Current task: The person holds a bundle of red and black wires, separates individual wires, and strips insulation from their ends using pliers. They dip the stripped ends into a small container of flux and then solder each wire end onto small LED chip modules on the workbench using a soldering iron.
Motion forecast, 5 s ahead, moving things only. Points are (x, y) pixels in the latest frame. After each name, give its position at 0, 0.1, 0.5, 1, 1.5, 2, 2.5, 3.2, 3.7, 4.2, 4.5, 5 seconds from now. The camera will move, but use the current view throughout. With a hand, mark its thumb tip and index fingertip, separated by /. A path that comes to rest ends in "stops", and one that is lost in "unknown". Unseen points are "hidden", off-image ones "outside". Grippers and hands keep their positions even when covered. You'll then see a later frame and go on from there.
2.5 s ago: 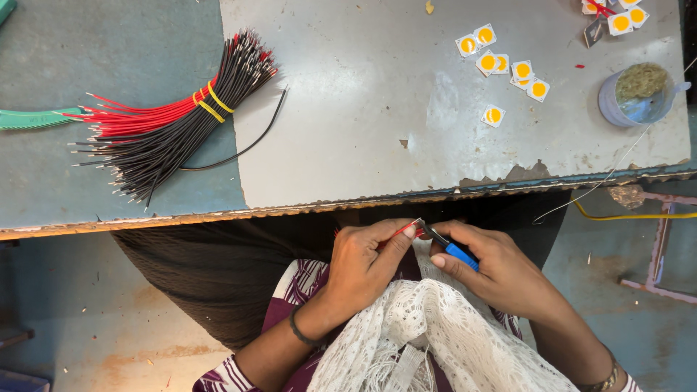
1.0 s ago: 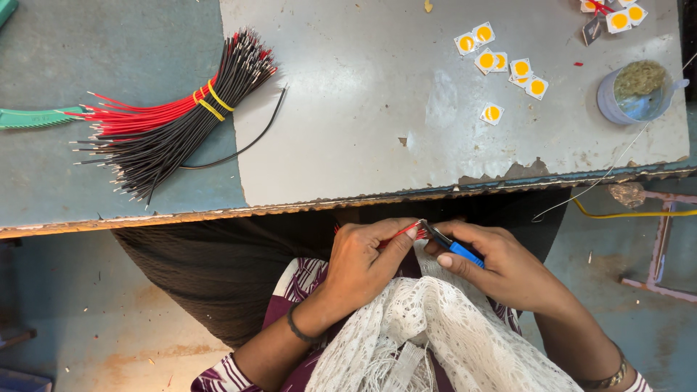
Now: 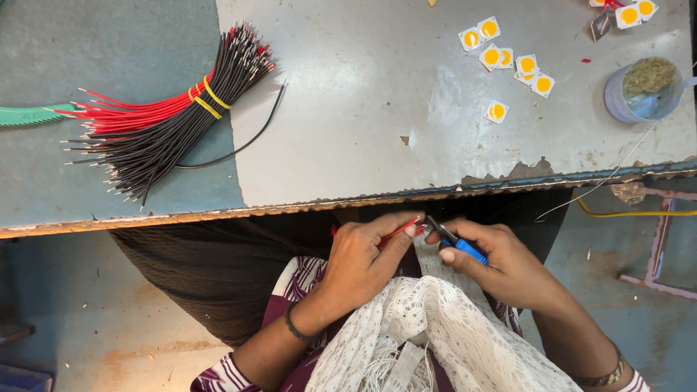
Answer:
blue-handled cutting pliers: (457, 243) (463, 243) (455, 253) (454, 248) (454, 247) (454, 246) (457, 245) (391, 7) (325, 0) stops
small bunch of red wires: (394, 233) (395, 236) (388, 240) (389, 241) (388, 241) (389, 242) (390, 243) (416, 221) (419, 240) (435, 204) (440, 205) (440, 214)
left hand: (410, 231)/(416, 213) (410, 236)/(412, 214) (410, 230)/(407, 224) (412, 230)/(413, 220) (412, 230)/(416, 220) (411, 230)/(417, 220) (412, 231)/(417, 221) (407, 230)/(413, 234) (414, 246)/(429, 237) (432, 220)/(439, 225) (437, 223)/(445, 225) (442, 227)/(446, 224)
right hand: (443, 256)/(432, 241) (448, 258)/(435, 242) (442, 269)/(432, 252) (440, 263)/(430, 242) (438, 261)/(429, 238) (436, 258)/(429, 238) (441, 258)/(434, 241) (379, 37)/outside (457, 134)/(451, 118) (439, 208)/(434, 186) (441, 210)/(444, 179) (452, 217)/(448, 187)

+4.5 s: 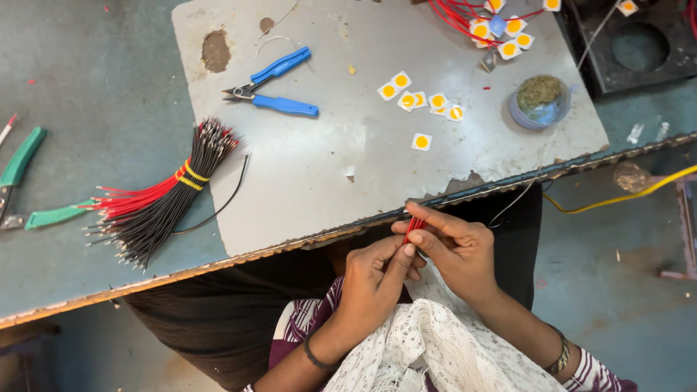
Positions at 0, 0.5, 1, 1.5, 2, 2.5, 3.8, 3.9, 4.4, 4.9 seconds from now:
small bunch of red wires: (413, 229) (412, 237) (400, 234) (403, 233) (404, 235) (401, 258) (371, 256) (377, 251) (398, 251) (390, 252)
small blue flux container: (539, 102) (539, 102) (539, 102) (539, 102) (539, 102) (539, 102) (539, 102) (539, 102) (447, 206) (428, 230)
left hand: (411, 245)/(421, 246) (414, 248)/(420, 245) (399, 246)/(413, 243) (400, 246)/(415, 240) (404, 246)/(414, 247) (405, 262)/(405, 253) (371, 263)/(379, 262) (374, 258)/(383, 258) (389, 252)/(387, 263) (396, 249)/(389, 267)
right hand: (417, 233)/(413, 205) (424, 237)/(417, 211) (412, 242)/(400, 216) (410, 238)/(397, 228) (406, 236)/(392, 228) (405, 259)/(393, 251) (500, 127)/(613, 44) (498, 125)/(605, 37) (440, 237)/(507, 175) (432, 263)/(489, 197)

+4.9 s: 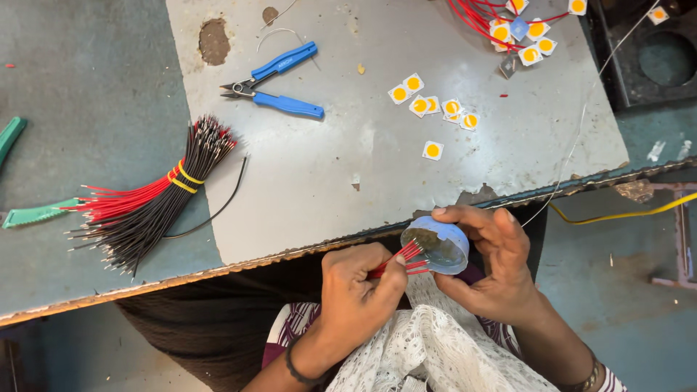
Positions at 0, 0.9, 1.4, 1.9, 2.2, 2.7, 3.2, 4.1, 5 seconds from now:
small bunch of red wires: (392, 261) (386, 260) (381, 257) (381, 255) (379, 253) (377, 256) (377, 254) stops
left hand: (398, 258)/(390, 276) (397, 249)/(383, 272) (389, 252)/(384, 266) (387, 253)/(384, 261) (384, 250)/(384, 257) (386, 253)/(380, 259) (384, 253)/(378, 259) (393, 247)/(386, 243) (384, 249)/(384, 245)
right hand: (434, 272)/(500, 212) (432, 263)/(491, 207) (429, 265)/(488, 206) (426, 263)/(485, 205) (430, 259)/(491, 202) (425, 268)/(485, 210) (427, 262)/(489, 203) (429, 261)/(494, 205) (425, 267)/(483, 212)

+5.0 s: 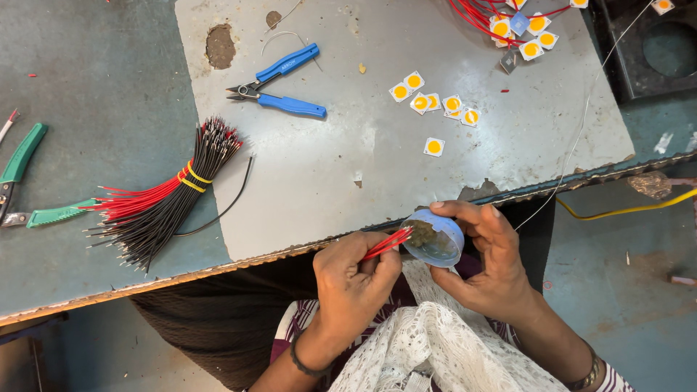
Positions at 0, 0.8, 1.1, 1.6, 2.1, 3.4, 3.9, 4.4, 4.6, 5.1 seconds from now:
small bunch of red wires: (380, 247) (375, 243) (373, 239) (377, 245) (374, 245) (116, 301) (303, 146) (312, 153) (323, 164) (346, 183)
small blue flux container: (432, 238) (438, 232) (441, 231) (429, 241) (436, 232) (539, 146) (560, 108) stops
white and yellow LED chip: (400, 91) (400, 91) (400, 91) (400, 91) (400, 91) (400, 91) (400, 91) (395, 166) (398, 173) (391, 176)
left hand: (388, 246)/(388, 242) (387, 242)/(382, 244) (390, 240)/(384, 239) (391, 247)/(381, 257) (386, 246)/(379, 255) (220, 269)/(209, 261) (352, 142)/(341, 140) (364, 161)/(357, 154) (370, 181)/(368, 168) (380, 201)/(393, 180)
right hand: (431, 264)/(485, 207) (436, 257)/(494, 201) (437, 256)/(497, 200) (428, 267)/(480, 210) (434, 258)/(492, 199) (513, 178)/(630, 110) (471, 125)/(479, 85) (418, 182)/(407, 152) (417, 187)/(416, 169) (418, 189)/(421, 177)

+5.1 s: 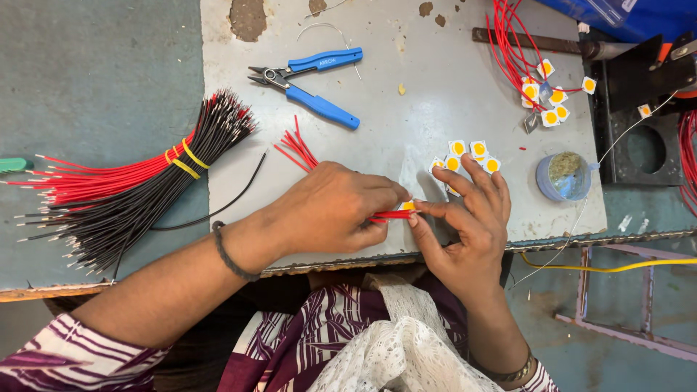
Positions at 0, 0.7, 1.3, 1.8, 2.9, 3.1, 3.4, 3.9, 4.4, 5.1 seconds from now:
small bunch of red wires: (346, 198) (320, 184) (330, 184) (349, 188) (354, 195) (356, 195) (358, 196) (360, 196) (348, 194) (344, 176)
yellow and blue soldering iron: hidden outside outside (646, 256) (553, 242) (553, 242) (544, 238) (574, 246) (572, 193) (481, 177)
white and yellow LED chip: (408, 206) (402, 208) (405, 207) (409, 207) (411, 205) (411, 205) (413, 205) (414, 207) (412, 200) (393, 126)
left hand: (379, 224)/(395, 206) (362, 220)/(379, 199) (370, 215)/(386, 195) (377, 215)/(399, 198) (384, 219)/(399, 200) (385, 220)/(399, 202) (386, 221)/(394, 205) (387, 220)/(393, 205) (385, 213)/(390, 196) (393, 188)/(398, 172)
right hand: (413, 218)/(419, 207) (659, 218)/(674, 194) outside (689, 273)/(663, 263) (573, 235)/(568, 236) (575, 234)/(568, 235) (561, 231)/(557, 230) (598, 245)/(597, 244) (549, 218)/(568, 193) (422, 212)/(462, 178)

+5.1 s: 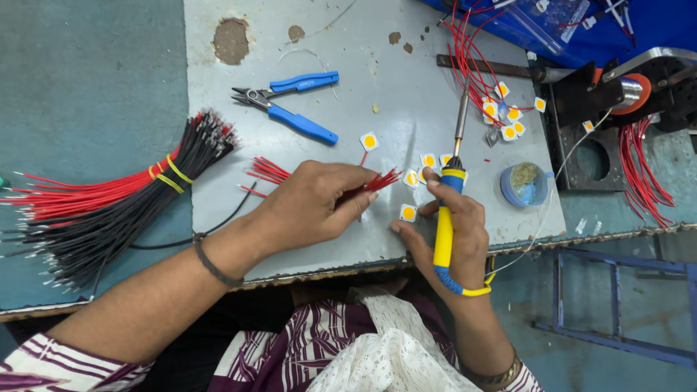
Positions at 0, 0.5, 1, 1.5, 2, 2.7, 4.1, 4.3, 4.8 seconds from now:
small bunch of red wires: (325, 189) (318, 201) (310, 195) (323, 208) (325, 210) (325, 209) (340, 209) (337, 210) (324, 205)
yellow and blue soldering iron: (452, 187) (436, 190) (436, 190) (429, 194) (450, 203) (606, 201) (442, 94) (499, 122) (523, 251)
white and yellow LED chip: (408, 213) (402, 214) (398, 216) (394, 215) (392, 216) (391, 215) (386, 216) (386, 216) (391, 214)
left hand: (371, 200)/(375, 184) (359, 226)/(354, 217) (355, 225)/(352, 209) (355, 233)/(362, 215) (355, 234)/(367, 214) (356, 234)/(369, 214) (365, 231)/(380, 213) (363, 232)/(380, 213) (358, 231)/(367, 214)
right hand: (401, 223)/(435, 188) (394, 225)/(421, 193) (392, 225)/(421, 195) (384, 227)/(413, 195) (422, 226)/(442, 202) (631, 206)/(609, 198) (456, 78)/(451, 86) (526, 116)/(513, 120) (548, 249)/(541, 252)

